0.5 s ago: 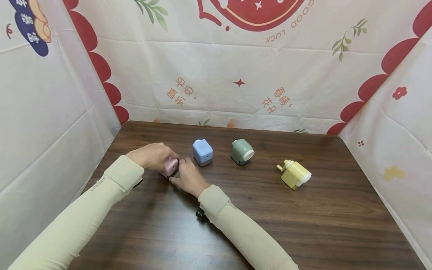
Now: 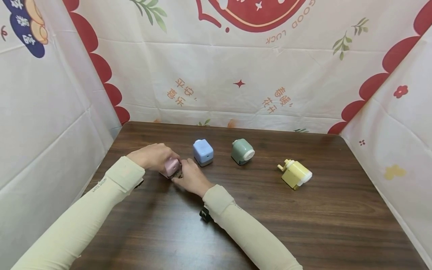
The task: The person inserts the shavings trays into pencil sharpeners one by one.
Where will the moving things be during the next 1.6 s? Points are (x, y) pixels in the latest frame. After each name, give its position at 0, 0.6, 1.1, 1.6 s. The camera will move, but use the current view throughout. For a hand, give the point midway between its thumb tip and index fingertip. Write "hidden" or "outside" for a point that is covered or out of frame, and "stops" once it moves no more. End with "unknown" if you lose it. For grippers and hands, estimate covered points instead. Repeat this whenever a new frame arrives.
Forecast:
right hand: (183, 172) (194, 184) (189, 185) unknown

